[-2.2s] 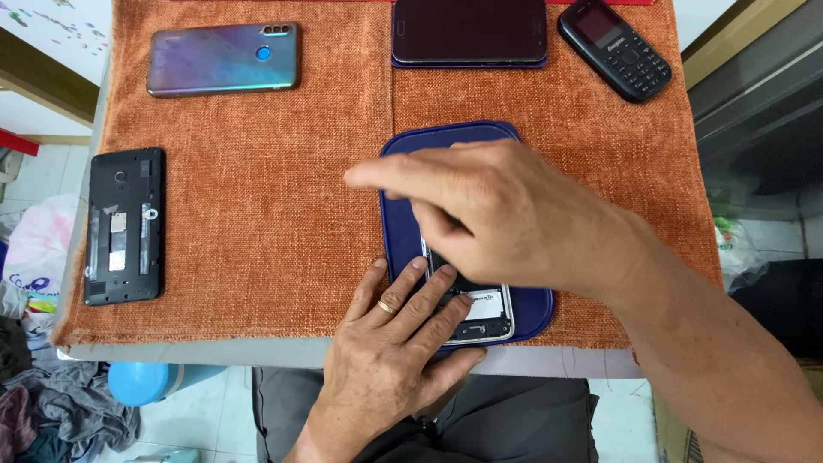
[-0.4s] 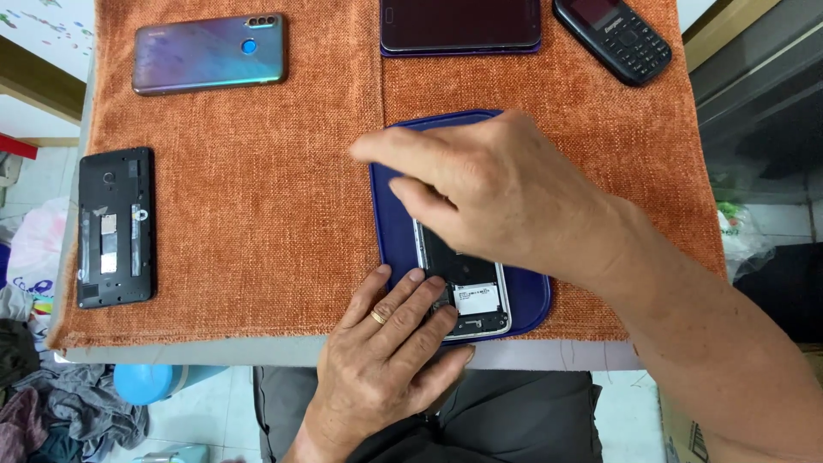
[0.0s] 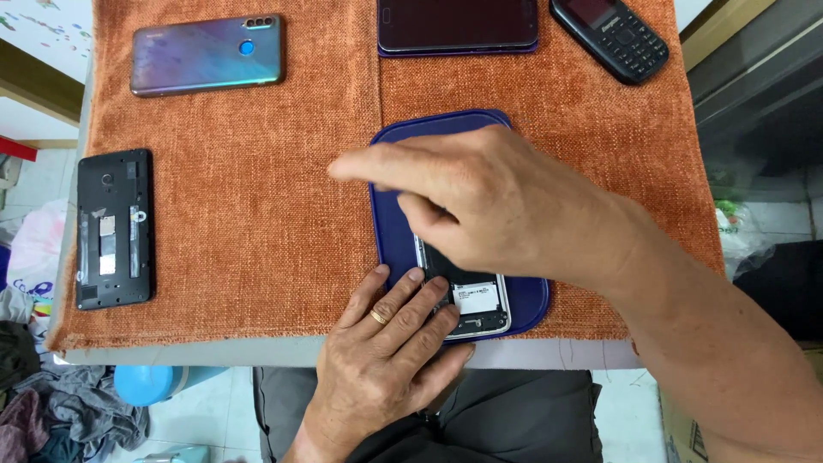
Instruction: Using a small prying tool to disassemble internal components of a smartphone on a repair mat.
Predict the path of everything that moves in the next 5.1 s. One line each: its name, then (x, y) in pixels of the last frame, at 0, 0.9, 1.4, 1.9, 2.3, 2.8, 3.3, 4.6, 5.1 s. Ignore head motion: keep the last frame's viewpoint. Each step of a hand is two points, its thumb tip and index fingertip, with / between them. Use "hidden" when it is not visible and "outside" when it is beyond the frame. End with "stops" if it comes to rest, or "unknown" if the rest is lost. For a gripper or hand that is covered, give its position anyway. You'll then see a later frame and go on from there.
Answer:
right hand: (397, 178)/(338, 161) (413, 172)/(346, 156) (389, 182)/(341, 166) (399, 177)/(335, 163) (391, 188)/(340, 160) (390, 182)/(338, 159) (393, 179)/(339, 159) (409, 174)/(348, 142) (408, 168)/(346, 131)

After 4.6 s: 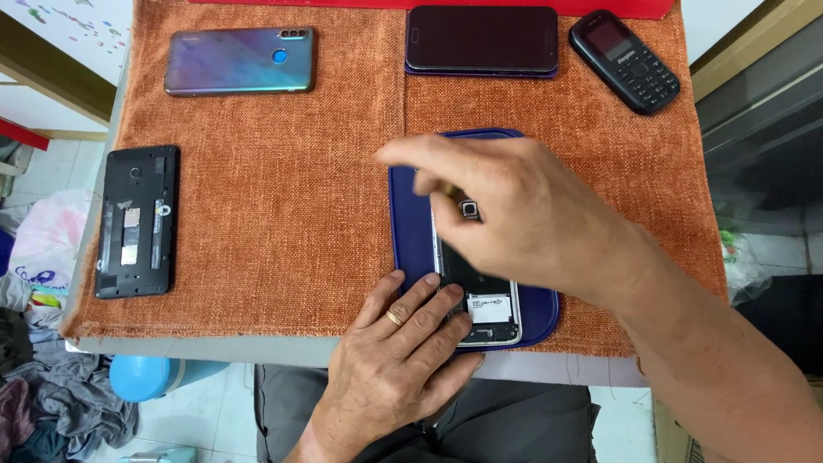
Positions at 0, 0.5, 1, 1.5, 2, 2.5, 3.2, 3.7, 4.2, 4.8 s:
small brass-colored screwdriver: (451, 192) (453, 185) (476, 138) (479, 118) (481, 199) hidden hidden (463, 222) (449, 223) (437, 230)
opened white-edged smartphone: (471, 270) (474, 270) (476, 267) (476, 267) (476, 267) (475, 284) (475, 280) (478, 277) (468, 282) (459, 286)
left hand: (486, 352)/(469, 320) (487, 351)/(469, 319) (450, 365)/(444, 311) (448, 168)/(454, 145) (431, 353)/(428, 309) (472, 367)/(464, 335) (469, 364)/(464, 336) (467, 361)/(463, 336) (460, 369)/(456, 341) (455, 369)/(450, 344)
right hand: (435, 185)/(382, 151) (434, 179)/(381, 141) (465, 127)/(427, 73) (478, 98)/(446, 43) (430, 189)/(444, 148) (422, 200)/(431, 205) (419, 196)/(427, 195) (420, 217)/(419, 205) (434, 215)/(409, 215) (432, 228)/(415, 224)

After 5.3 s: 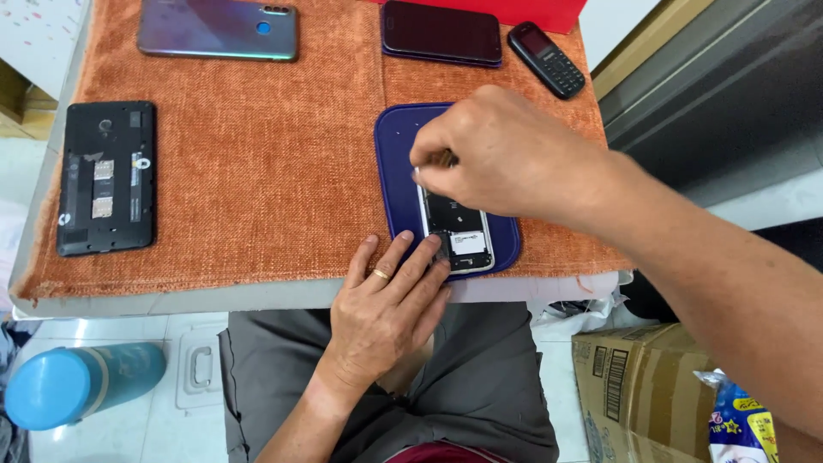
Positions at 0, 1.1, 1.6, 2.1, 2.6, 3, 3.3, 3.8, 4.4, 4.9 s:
small brass-colored screwdriver: (442, 161) (453, 153) (458, 149) (463, 145) (467, 141) (461, 161) (465, 156) hidden hidden hidden
opened white-edged smartphone: (454, 219) (469, 219) (469, 219) (477, 228) (476, 196) (481, 217) (488, 217) (489, 212) (494, 218) (490, 238)
left hand: (449, 283)/(447, 264) (364, 298)/(375, 305) (288, 378)/(310, 384) (463, 280)/(454, 251) (485, 266)/(461, 234) (489, 268)/(466, 232) stops
right hand: (430, 164)/(414, 161) (446, 148)/(394, 137) (429, 154)/(400, 142) (440, 153)/(390, 140) (454, 139)/(412, 128) (449, 154)/(410, 138) (445, 145)/(406, 121) (442, 144)/(413, 135) (447, 142)/(405, 122) (447, 159)/(400, 152)

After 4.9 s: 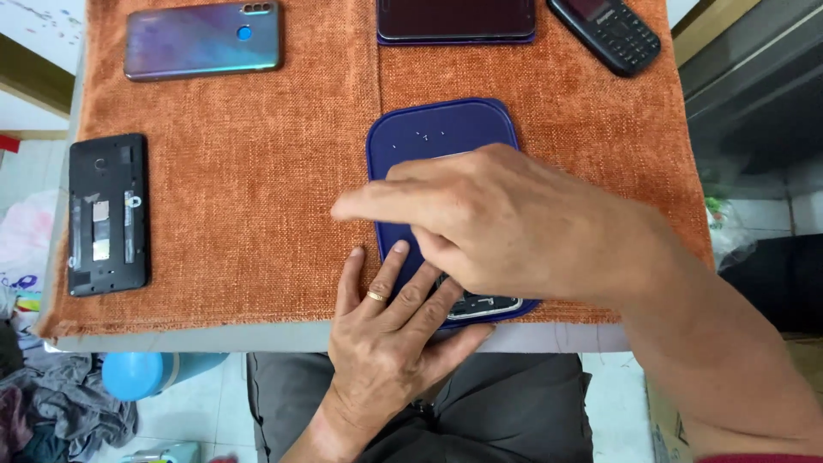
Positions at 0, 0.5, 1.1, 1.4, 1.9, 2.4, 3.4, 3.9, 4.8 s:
opened white-edged smartphone: (478, 302) (491, 289) (480, 280) (484, 287) (485, 286) (480, 295) (479, 278) stops
left hand: (492, 319)/(462, 278) (488, 319)/(459, 289) (478, 319)/(451, 299) stops
right hand: (418, 206)/(351, 206) (436, 189)/(384, 186) (421, 187)/(411, 200) (424, 188)/(394, 197) (422, 184)/(402, 194) (427, 193)/(381, 203) (415, 195)/(388, 189) (425, 195)/(370, 178) (419, 184)/(385, 192)

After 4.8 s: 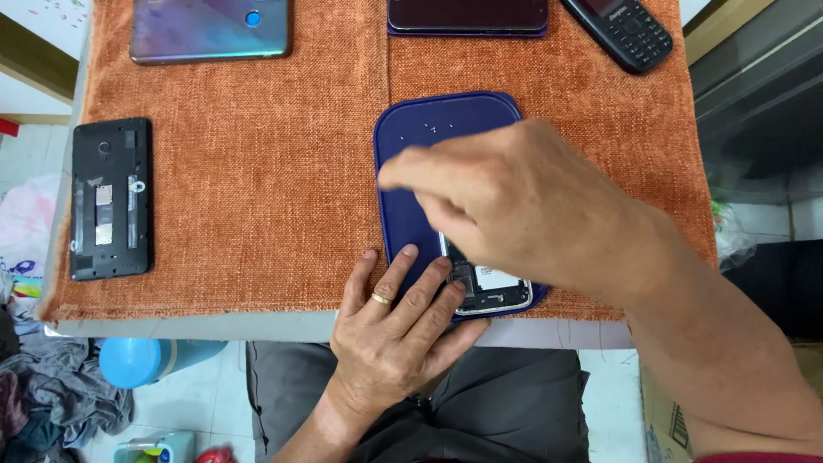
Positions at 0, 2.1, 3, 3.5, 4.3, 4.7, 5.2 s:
opened white-edged smartphone: (484, 273) (489, 294) (494, 283) (498, 295) (480, 268) (479, 267) (491, 303)
left hand: (490, 319)/(460, 290) (483, 358)/(469, 314) (492, 328)/(475, 302) (490, 323)/(474, 302) (489, 323)/(468, 299) (486, 322)/(467, 306) (478, 329)/(469, 305)
right hand: (428, 176)/(394, 183) (439, 208)/(398, 196) (437, 184)/(393, 193) (432, 196)/(386, 194) (436, 191)/(384, 181) (435, 193)/(417, 182) (422, 214)/(379, 195)

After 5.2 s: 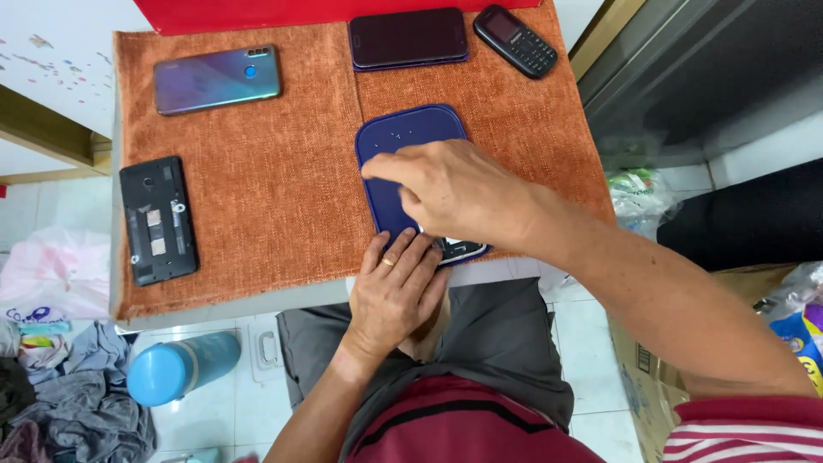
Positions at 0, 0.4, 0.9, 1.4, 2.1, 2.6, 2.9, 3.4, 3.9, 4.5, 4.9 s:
opened white-edged smartphone: (457, 246) (440, 228) (447, 250) (453, 240) (451, 236) (450, 234) (450, 233) (449, 231) (452, 240) stops
left hand: (451, 266)/(441, 249) (449, 269)/(441, 250) (451, 281)/(441, 252) stops
right hand: (398, 185)/(367, 176) (404, 165)/(380, 154) (407, 174)/(385, 161) (407, 170)/(381, 169) (404, 170)/(373, 163) (407, 169)/(378, 157) (404, 169)/(376, 154) (405, 168)/(379, 153) (399, 171)/(374, 161) (402, 170)/(383, 164) (404, 161)/(376, 159)

